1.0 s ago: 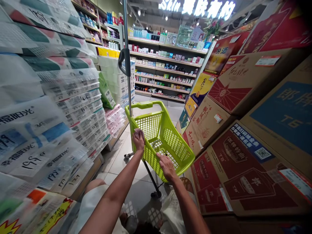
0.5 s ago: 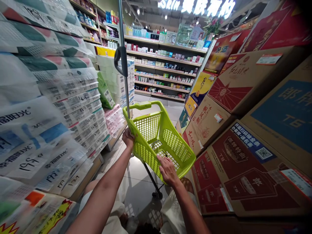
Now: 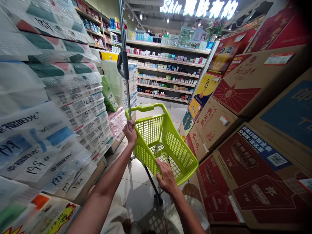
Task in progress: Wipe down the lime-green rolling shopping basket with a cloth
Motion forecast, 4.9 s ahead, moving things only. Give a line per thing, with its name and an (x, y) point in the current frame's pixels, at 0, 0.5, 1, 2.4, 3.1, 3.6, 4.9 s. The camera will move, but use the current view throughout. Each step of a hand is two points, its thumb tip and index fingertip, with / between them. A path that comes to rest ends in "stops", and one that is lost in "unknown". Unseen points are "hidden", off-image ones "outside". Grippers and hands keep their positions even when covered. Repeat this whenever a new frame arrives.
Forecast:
lime-green rolling shopping basket: (160, 146) (156, 151) (152, 157) (147, 162) (147, 159) (144, 160) (145, 157)
pink cloth: (130, 125) (130, 129) (133, 120) (154, 122) (131, 126) (134, 130) (158, 133)
left hand: (133, 127)/(132, 124) (131, 129)/(132, 125) (137, 119)/(138, 119) (158, 120)/(159, 121) (133, 127)/(129, 124) (138, 128)/(135, 125) (160, 135)/(162, 133)
right hand: (157, 174)/(155, 159) (153, 164)/(151, 154) (172, 148)/(172, 143) (168, 154)/(169, 147) (167, 142)/(171, 134) (165, 144)/(168, 136) (166, 144)/(169, 135)

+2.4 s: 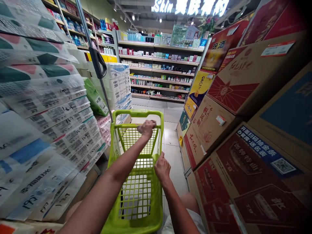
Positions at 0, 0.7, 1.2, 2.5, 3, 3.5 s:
pink cloth: (146, 126) (120, 132) (124, 136) (151, 138) (144, 140) (117, 132)
left hand: (149, 124)/(151, 125) (123, 133)/(118, 130) (129, 134)/(125, 130) (152, 140)/(155, 138) (146, 143)/(149, 144) (118, 135)/(120, 132)
right hand: (161, 162)/(162, 153) (160, 148)/(164, 138) (158, 151)/(162, 140) (158, 151)/(162, 140) (158, 150)/(162, 139) (161, 149)/(165, 138)

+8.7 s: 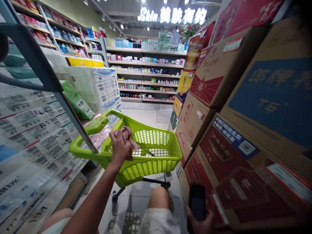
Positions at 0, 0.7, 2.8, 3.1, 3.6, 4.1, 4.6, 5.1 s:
lime-green rolling shopping basket: (136, 148) (143, 154) (143, 154) (143, 154) (143, 154) (143, 154) (140, 154) (135, 149)
pink cloth: (127, 138) hidden hidden (146, 154) (148, 175) (117, 188) (143, 168) (131, 162)
black smartphone: (197, 203) outside hidden hidden hidden hidden hidden hidden
left hand: (128, 141)/(125, 131) outside/(133, 221) unknown
right hand: (190, 202)/(203, 198) outside/(148, 216) unknown

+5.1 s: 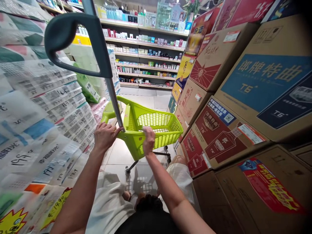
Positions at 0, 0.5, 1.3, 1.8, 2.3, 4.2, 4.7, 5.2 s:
lime-green rolling shopping basket: (145, 125) (143, 125) (142, 125) (140, 125) (137, 126) stops
pink cloth: (146, 131) (150, 129) (177, 126) (179, 131) (159, 139) hidden (162, 125) (145, 127)
left hand: (120, 129)/(116, 133) (123, 129)/(117, 133) (124, 128)/(118, 135) (123, 128)/(117, 134) (124, 131)/(117, 136) (126, 129)/(121, 135) (128, 128)/(123, 134) (127, 128)/(123, 133)
right hand: (147, 135)/(144, 128) (153, 134)/(149, 124) (177, 129)/(175, 122) (177, 133)/(183, 128) (166, 130)/(167, 127) unknown

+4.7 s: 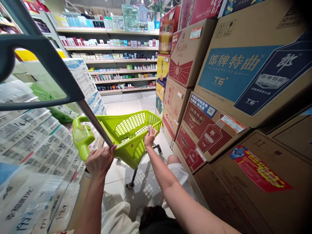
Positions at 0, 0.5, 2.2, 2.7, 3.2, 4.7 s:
lime-green rolling shopping basket: (127, 135) (125, 137) (122, 133) (114, 135) (108, 135) (120, 136)
pink cloth: (152, 131) (134, 139) (129, 139) (118, 148) hidden (134, 142)
left hand: (114, 147)/(110, 154) (113, 147)/(109, 153) (107, 147)/(113, 145) (102, 152)/(109, 145) (113, 151)/(118, 145) (111, 140)/(112, 138)
right hand: (150, 133)/(151, 124) (137, 141)/(132, 134) (130, 147)/(127, 135) (120, 136)/(122, 131) unknown

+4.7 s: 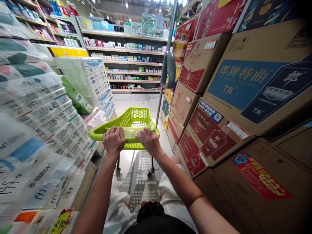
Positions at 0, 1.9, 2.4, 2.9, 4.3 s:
pink cloth: (143, 135) hidden (157, 125) (159, 121) (135, 129)
left hand: (123, 130)/(123, 130) (126, 130)/(125, 127) (129, 136)/(127, 136) (129, 138)/(127, 146) (127, 137)/(127, 142)

